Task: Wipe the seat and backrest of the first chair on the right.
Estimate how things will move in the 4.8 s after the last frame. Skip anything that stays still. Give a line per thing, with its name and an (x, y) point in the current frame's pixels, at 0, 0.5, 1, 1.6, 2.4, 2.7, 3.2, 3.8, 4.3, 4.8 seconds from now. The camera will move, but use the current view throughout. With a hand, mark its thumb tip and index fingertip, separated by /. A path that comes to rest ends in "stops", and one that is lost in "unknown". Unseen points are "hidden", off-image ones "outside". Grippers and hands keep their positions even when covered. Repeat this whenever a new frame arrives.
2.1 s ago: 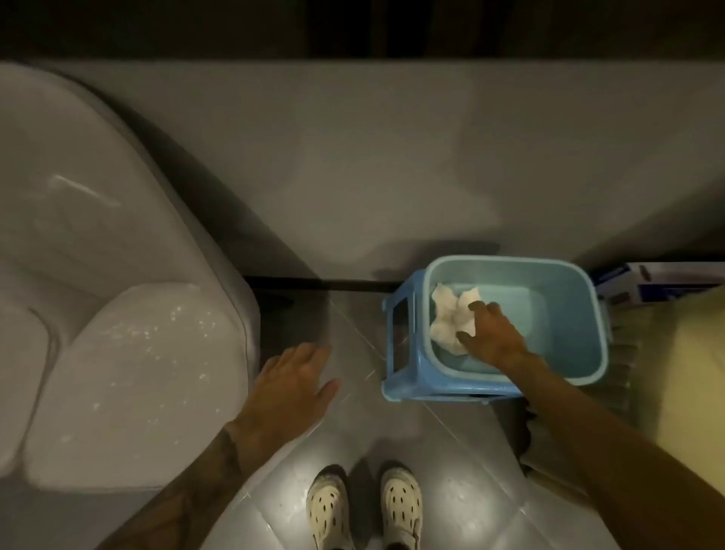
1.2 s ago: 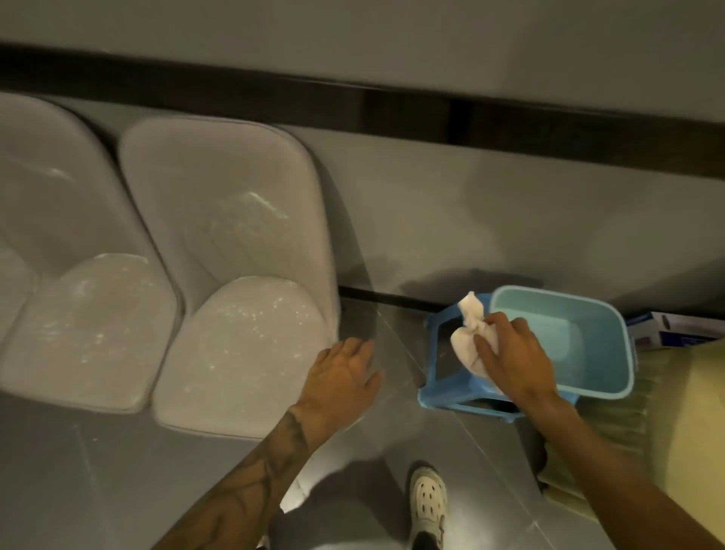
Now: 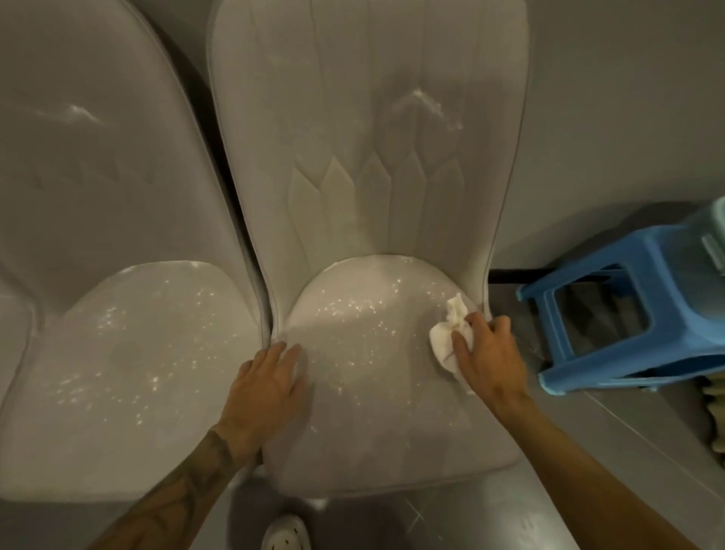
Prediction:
white rag: (452, 338) (455, 314) (411, 305) (438, 299) (440, 302) (448, 313) (402, 318) (410, 297) (411, 287) (366, 292)
left hand: (308, 370)/(296, 350) (297, 346)/(293, 330) stops
right hand: (455, 335)/(468, 324) (452, 297)/(461, 297) (404, 296)/(411, 292) (432, 288)/(445, 281) (432, 292)/(441, 289) (442, 302)/(450, 302) (392, 308)/(400, 300) (399, 289)/(410, 281) (406, 273)/(420, 267) (354, 283)/(367, 271)

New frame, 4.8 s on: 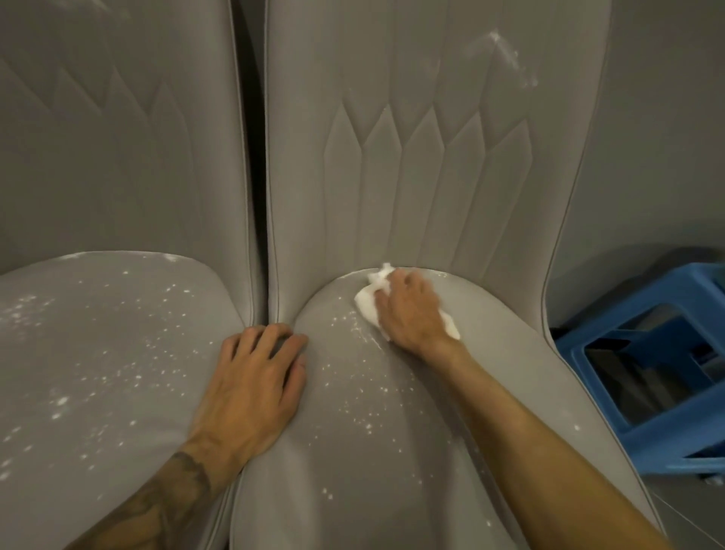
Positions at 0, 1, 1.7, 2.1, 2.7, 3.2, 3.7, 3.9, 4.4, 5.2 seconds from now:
white rag: (394, 305) (352, 331) (339, 366) (379, 359) (478, 354) (510, 373) (524, 392) (536, 399) (553, 431) (494, 506)
left hand: (297, 359)/(300, 344) (266, 387)/(262, 366) (262, 387)/(262, 370) (263, 388)/(260, 375) (270, 388)/(262, 373) stops
right hand: (381, 289)/(394, 281) (331, 318)/(342, 306) (313, 352)/(324, 340) (356, 346)/(365, 334) (464, 335)/(473, 328) (495, 352)/(503, 345) (504, 369)/(512, 362) (517, 382)/(520, 373) (532, 399)/(539, 399) (477, 471)/(485, 463)

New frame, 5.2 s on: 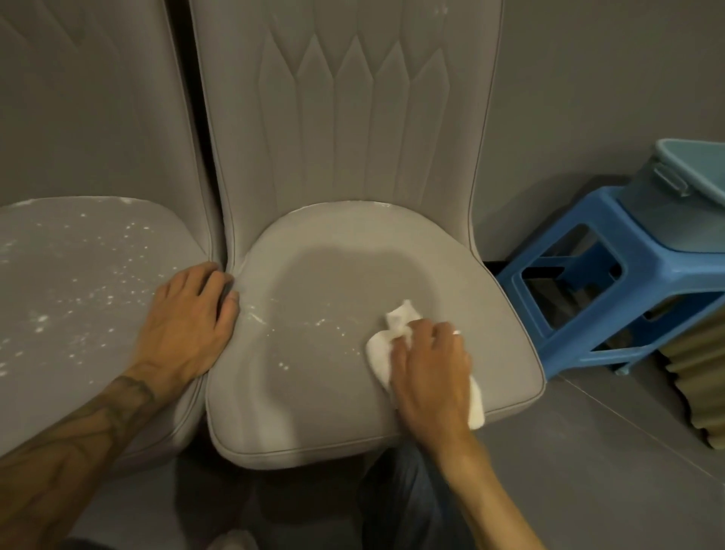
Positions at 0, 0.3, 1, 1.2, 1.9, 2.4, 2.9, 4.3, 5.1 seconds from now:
white rag: (417, 364) (428, 350) (362, 322) (360, 300) (312, 286) (267, 279) (261, 358) (325, 392) (433, 303)
left hand: (233, 294)/(224, 290) (232, 295)/(224, 291) (217, 322)/(210, 301) (215, 323)/(209, 304) (210, 323)/(209, 303) (196, 322)/(202, 301) (194, 329)/(199, 298) (207, 325)/(202, 305) (220, 327)/(205, 310)
right hand: (403, 340)/(412, 337) (419, 323)/(428, 320) (342, 308)/(353, 301) (342, 283)/(357, 276) (293, 274)/(304, 265) (244, 268)/(253, 254) (233, 348)/(236, 336) (304, 374)/(311, 354) (421, 283)/(434, 277)

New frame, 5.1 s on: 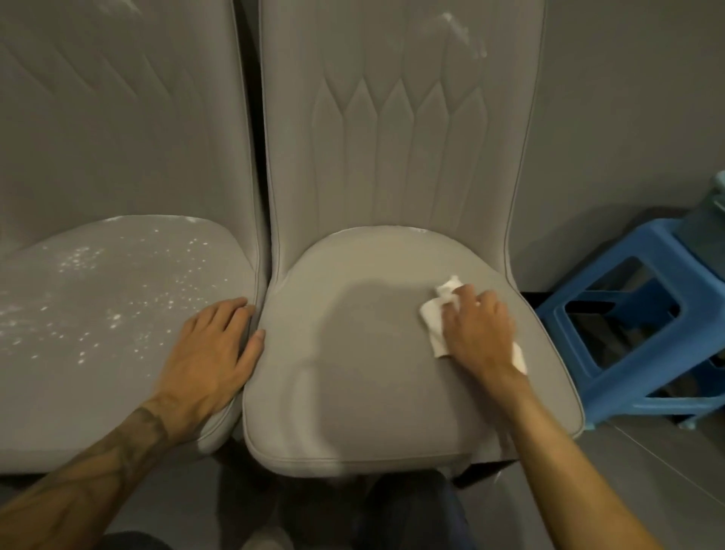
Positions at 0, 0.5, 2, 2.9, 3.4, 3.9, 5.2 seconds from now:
white rag: (464, 328) (468, 281) (427, 243) (381, 238) (390, 239) (376, 237) (332, 252)
left hand: (261, 334)/(249, 318) (281, 308)/(274, 307) (283, 296)/(282, 289) (279, 297)/(279, 287) stops
right hand: (453, 307)/(466, 302) (459, 260)/(473, 260) (413, 228)/(416, 226) (366, 229)/(370, 227) (379, 226)/(382, 226) (360, 227)/(365, 227) (315, 241)/(321, 250)

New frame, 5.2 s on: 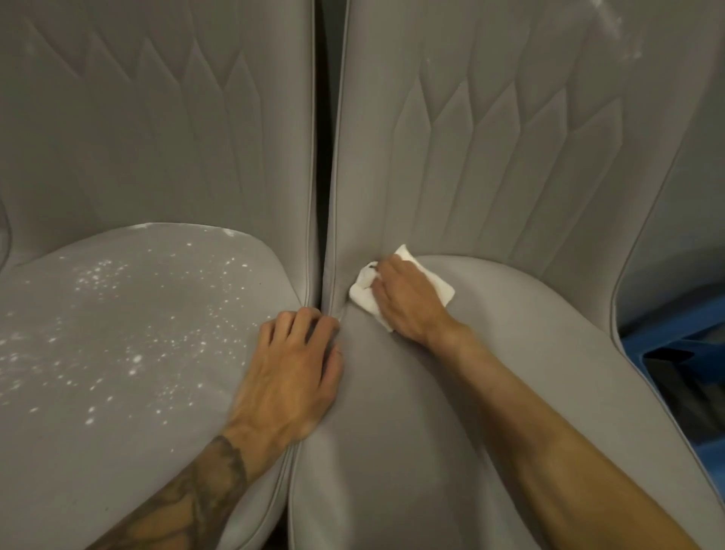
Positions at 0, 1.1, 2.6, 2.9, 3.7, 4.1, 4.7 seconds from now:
white rag: (397, 290) (404, 289) (400, 298) (394, 291) (463, 199) (520, 138) (596, 70)
left hand: (333, 347)/(333, 332) (318, 354)/(320, 337) (319, 351)/(318, 332) (324, 356)/(313, 344) (367, 207)/(367, 161) (402, 66)/outside (399, 64)/outside
right hand: (379, 277)/(382, 285) (388, 276)/(388, 276) (385, 286)/(383, 291) (378, 285)/(377, 283) (472, 178)/(467, 169) (502, 131)/(517, 94) (566, 73)/(596, 18)

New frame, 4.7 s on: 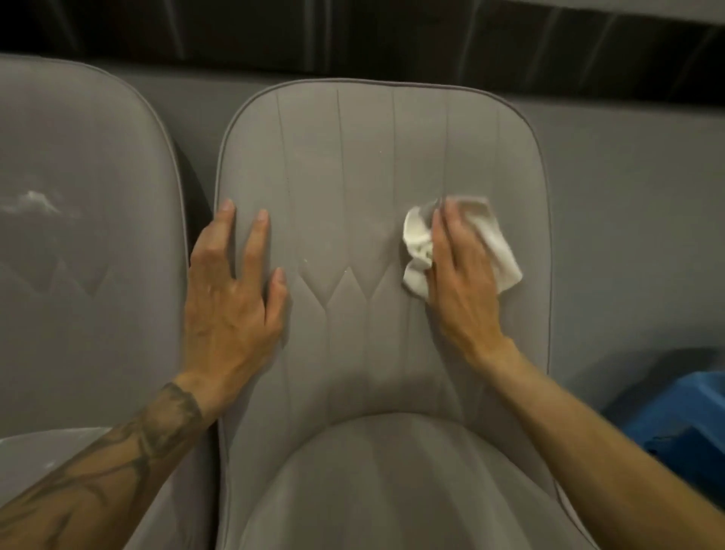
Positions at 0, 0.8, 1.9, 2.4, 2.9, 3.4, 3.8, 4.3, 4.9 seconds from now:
white rag: (458, 249) (464, 187) (462, 184) (475, 146) (469, 192) (460, 229) (439, 308) (432, 357) (400, 283)
right hand: (434, 251)/(445, 212) (443, 175)/(456, 168) (435, 174)/(451, 171) (454, 121)/(469, 121) (452, 178)/(466, 174) (442, 216)/(452, 211) (411, 309)/(416, 301) (409, 357)/(409, 348) (374, 285)/(381, 275)

